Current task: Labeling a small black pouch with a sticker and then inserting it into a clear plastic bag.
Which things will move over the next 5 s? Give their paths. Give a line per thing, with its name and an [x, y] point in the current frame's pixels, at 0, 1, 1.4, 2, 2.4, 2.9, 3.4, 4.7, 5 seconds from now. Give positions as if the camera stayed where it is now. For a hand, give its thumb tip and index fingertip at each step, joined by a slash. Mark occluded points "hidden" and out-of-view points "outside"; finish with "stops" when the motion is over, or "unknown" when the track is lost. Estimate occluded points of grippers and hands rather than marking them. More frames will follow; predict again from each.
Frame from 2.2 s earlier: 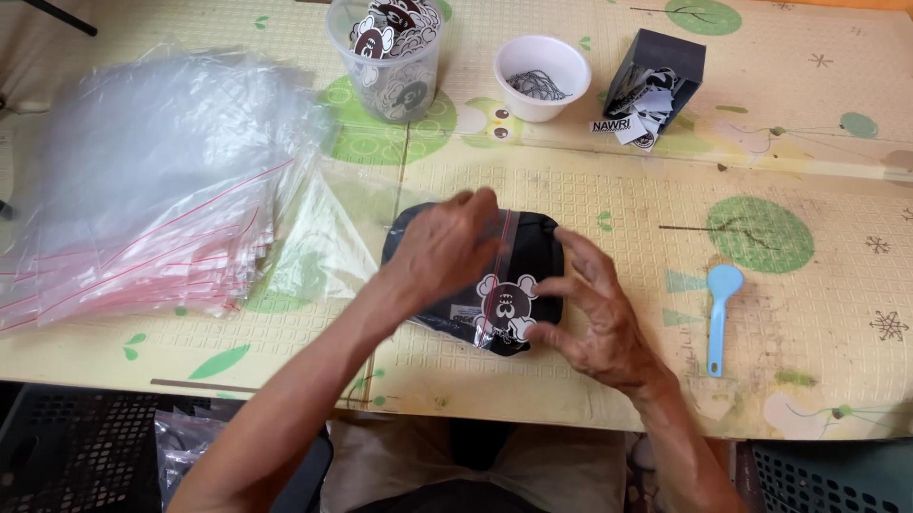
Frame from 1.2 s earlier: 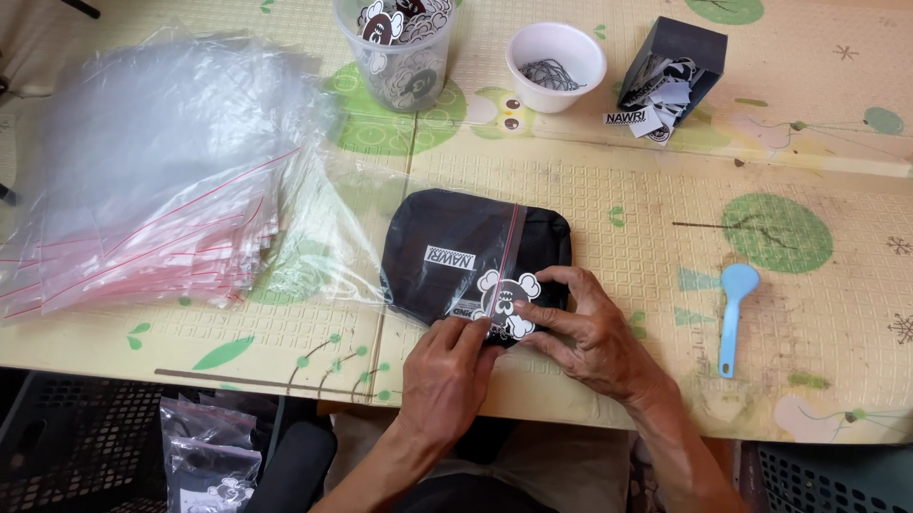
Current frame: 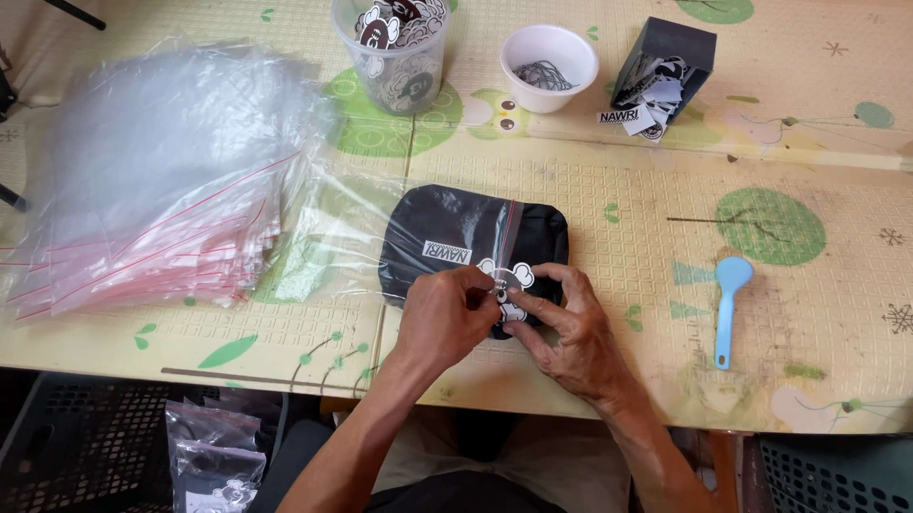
black pouch with skull label: [474, 256] [464, 264] [453, 260] [481, 269] [478, 270] [477, 258] [487, 249] [470, 252] [468, 269]
clear plastic zip bag: [407, 242] [401, 252] [405, 252] [439, 256] [441, 257] [442, 243] [452, 233] [473, 262] [486, 277]
left hand: [493, 295]/[491, 285] [489, 203]/[493, 200] [495, 199]/[501, 189] [538, 213]/[549, 198] [543, 218]/[553, 200] [536, 236]/[530, 193] [511, 335]/[492, 337] [367, 225]/[350, 217] [385, 255]/[373, 250]
right hand: [510, 324]/[507, 293] [537, 301]/[547, 277] [528, 291]/[524, 275] [552, 261]/[563, 261] [552, 238]/[567, 235] [557, 242]/[575, 205] [569, 284]/[584, 260] [570, 272]/[579, 268] [586, 266]/[594, 260]

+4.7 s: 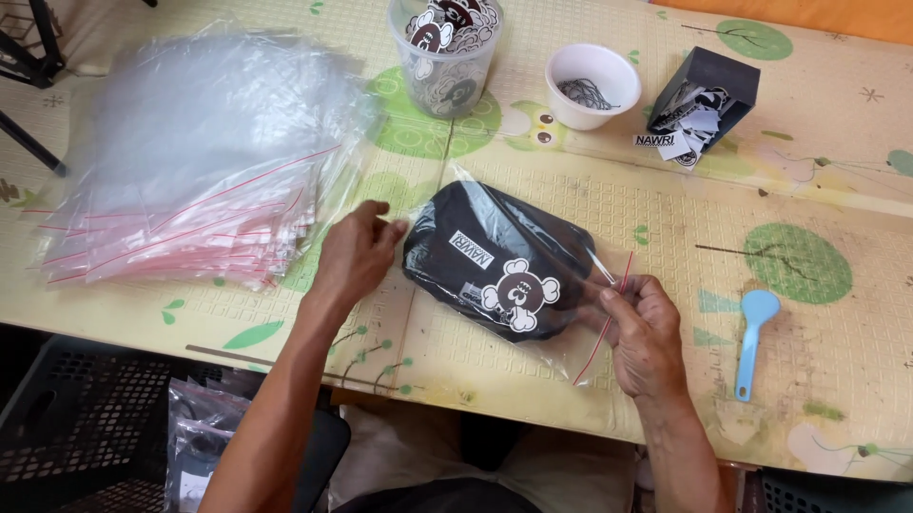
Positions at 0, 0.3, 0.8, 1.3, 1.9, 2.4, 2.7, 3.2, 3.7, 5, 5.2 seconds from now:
black pouch with skull label: [498, 261] [497, 277] [488, 293] [485, 290] [477, 283] stops
clear plastic zip bag: [506, 271] [519, 287] [510, 302] [507, 298] [499, 292] stops
left hand: [406, 224]/[388, 215] [423, 256]/[408, 250] [425, 290]/[408, 256] [415, 269]/[391, 236] [423, 242]/[393, 200] [588, 237]/[593, 237] [591, 236]/[594, 234] [595, 240]/[596, 238] [594, 243]/[595, 241] [610, 228]/[600, 237] [610, 228]/[601, 237]
right hand: [603, 289]/[611, 286] [620, 285]/[629, 280] [614, 274]/[623, 263] [610, 257]/[634, 240] [609, 231]/[611, 237] [616, 239]/[622, 233] [607, 233]/[603, 240] [605, 234]/[603, 237] [604, 229]/[600, 232] [605, 242]/[603, 249] [607, 255]/[604, 265]

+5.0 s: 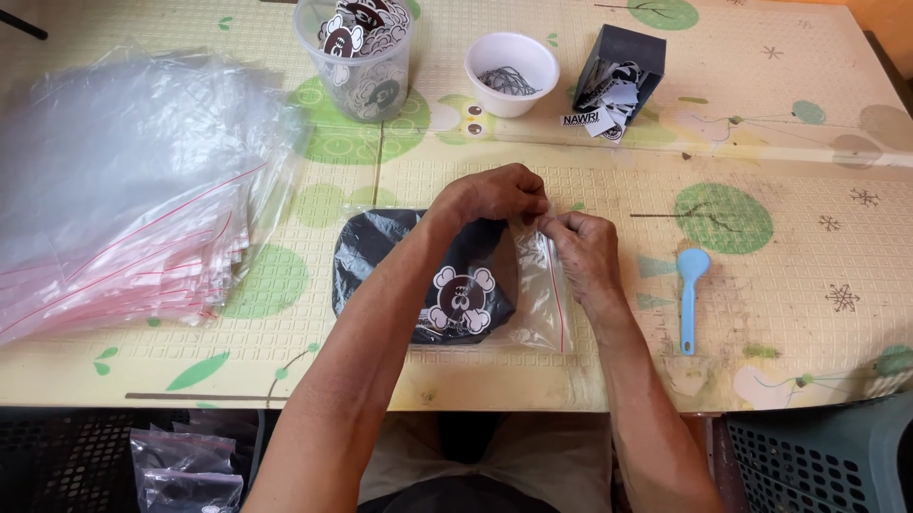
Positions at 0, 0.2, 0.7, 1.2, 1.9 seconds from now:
right hand: [541, 221]/[540, 228] [545, 233]/[544, 243] [549, 283]/[549, 297] [555, 337]/[550, 352] [579, 326]/[568, 338]

